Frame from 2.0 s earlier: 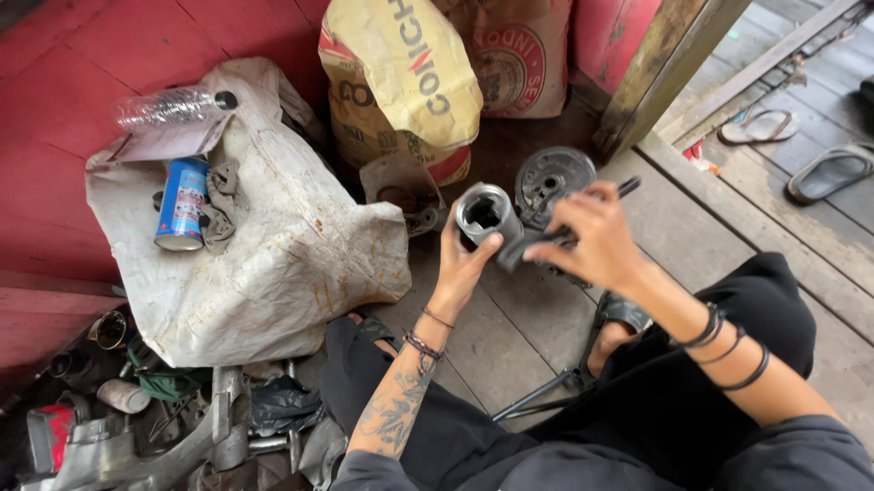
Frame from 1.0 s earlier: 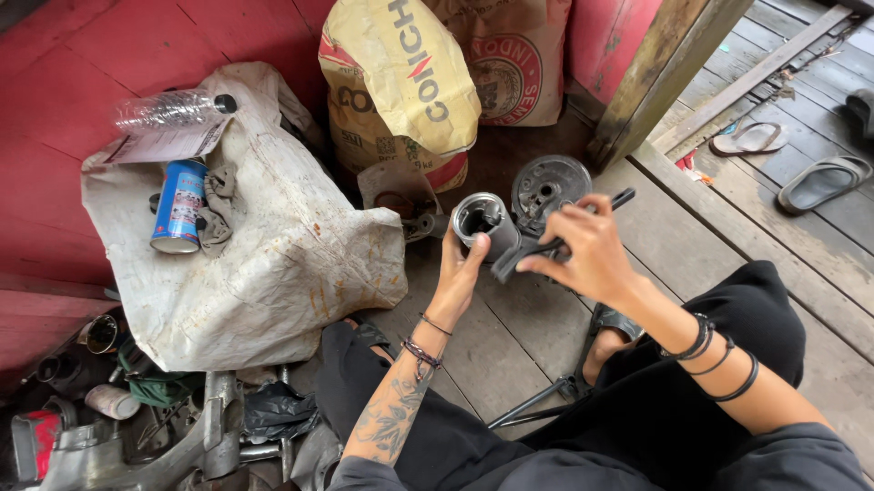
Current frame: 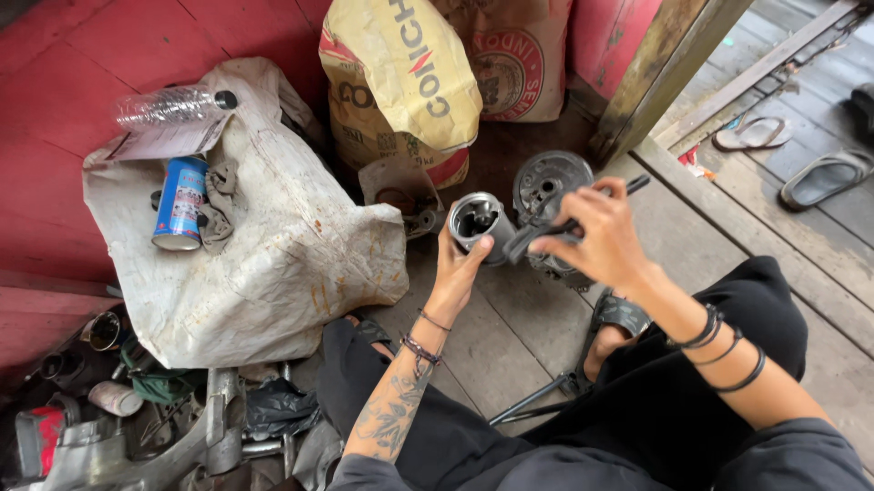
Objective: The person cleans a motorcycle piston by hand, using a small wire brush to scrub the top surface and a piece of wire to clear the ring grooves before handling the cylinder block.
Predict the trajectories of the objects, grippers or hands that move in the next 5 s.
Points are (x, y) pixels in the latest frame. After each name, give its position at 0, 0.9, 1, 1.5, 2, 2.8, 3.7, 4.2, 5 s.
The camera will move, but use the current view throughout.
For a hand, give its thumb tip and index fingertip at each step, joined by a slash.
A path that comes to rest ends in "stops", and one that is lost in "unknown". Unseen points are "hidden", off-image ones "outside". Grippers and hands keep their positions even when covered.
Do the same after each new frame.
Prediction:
silver metal piston: (482, 225) (492, 234) (499, 239) (504, 246) (504, 249) (500, 246) (502, 237) stops
black-handled wire brush: (574, 221) (569, 231) (579, 220) (572, 231) (570, 236) (567, 235) (591, 210) stops
left hand: (495, 235)/(479, 201) (507, 234)/(497, 212) (505, 221)/(501, 212) (508, 229)/(501, 237) (502, 220)/(511, 226) (510, 206)/(491, 206) (485, 215)/(497, 196) (489, 223)/(507, 202) (503, 236)/(500, 206)
right hand: (527, 251)/(560, 228) (526, 255)/(555, 237) (537, 251)/(570, 229) (526, 274)/(555, 245) (519, 274)/(552, 245) (520, 278)/(552, 246) (546, 228)/(579, 210) (554, 226)/(583, 207) (546, 231)/(581, 209)

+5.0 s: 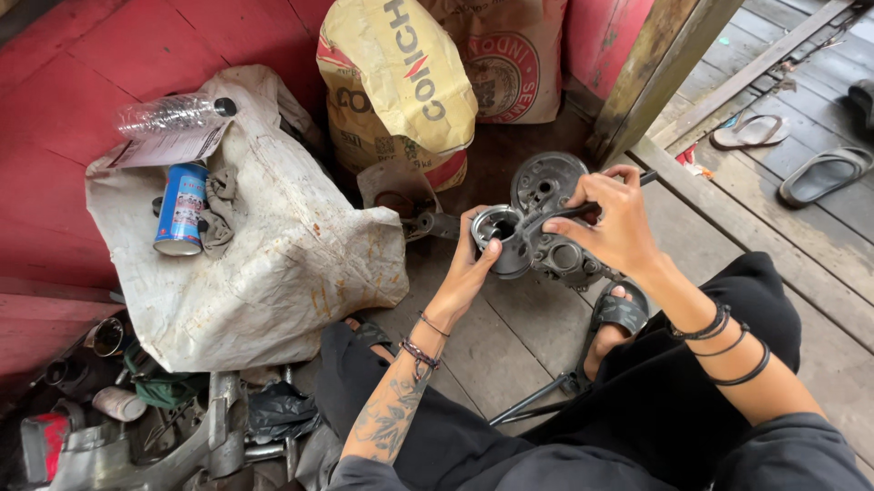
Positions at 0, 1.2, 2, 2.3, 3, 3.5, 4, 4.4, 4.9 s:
silver metal piston: (501, 240) (493, 234) (486, 229) (485, 227) (487, 228) (487, 228) (494, 239) (487, 233) (487, 238)
black-handled wire brush: (582, 209) (568, 223) (574, 218) (573, 218) (555, 239) (575, 214) (575, 214) (557, 241) (565, 234)
left hand: (498, 237)/(495, 207) (483, 224)/(490, 199) (470, 219)/(475, 195) (468, 216)/(474, 190) (474, 219)/(469, 194) (479, 224)/(484, 200) (487, 228)/(497, 205) (483, 228)/(489, 202) (473, 203)/(472, 197)
right hand: (541, 231)/(575, 209) (526, 248)/(555, 228) (528, 247)/(559, 224) (526, 247)/(557, 223) (512, 272)/(544, 248) (528, 241)/(562, 220) (537, 236)/(565, 220) (515, 270)/(540, 247) (525, 264)/(550, 240)

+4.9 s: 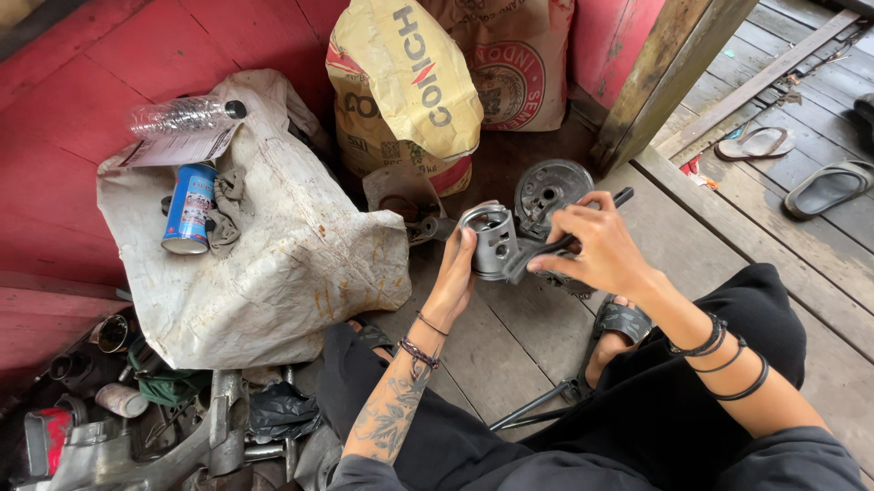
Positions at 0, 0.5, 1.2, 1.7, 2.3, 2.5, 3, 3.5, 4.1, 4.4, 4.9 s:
silver metal piston: (490, 241) (497, 249) (490, 245) (487, 233) (519, 234) (519, 248) (486, 244) stops
black-handled wire brush: (568, 239) (577, 221) (585, 209) (562, 244) (567, 199) (561, 201) (563, 222) (569, 221) (565, 228) (569, 217) (570, 218)
left hand: (477, 206)/(476, 200) (475, 220)/(506, 219) (489, 224)/(482, 218) (469, 222)/(476, 205) (523, 258)/(507, 213) (520, 264)/(510, 219) (453, 214)/(500, 200) (456, 195)/(486, 199) (473, 195)/(474, 200) (445, 214)/(490, 189) (464, 234)/(466, 187)
right hand: (527, 268)/(553, 245) (538, 239)/(563, 228) (572, 201)/(583, 200) (498, 279)/(517, 236) (533, 215)/(536, 190) (529, 222)/(533, 199) (562, 212)/(543, 233) (533, 229)/(545, 224) (524, 241)/(544, 239) (536, 227)/(561, 224) (536, 227)/(556, 229)

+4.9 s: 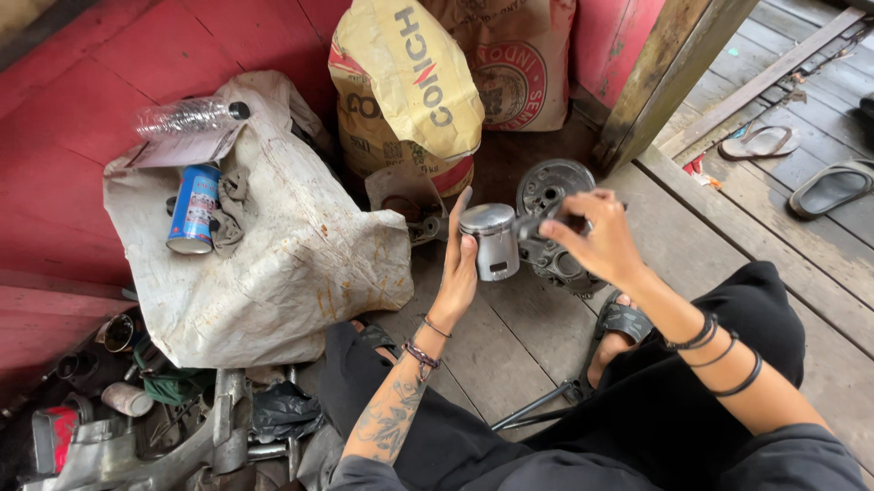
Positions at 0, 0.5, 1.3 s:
black-handled wire brush: (571, 218) (574, 215) (558, 241)
right hand: (537, 227)/(557, 229) (543, 227)/(567, 221) (521, 260)/(544, 251)

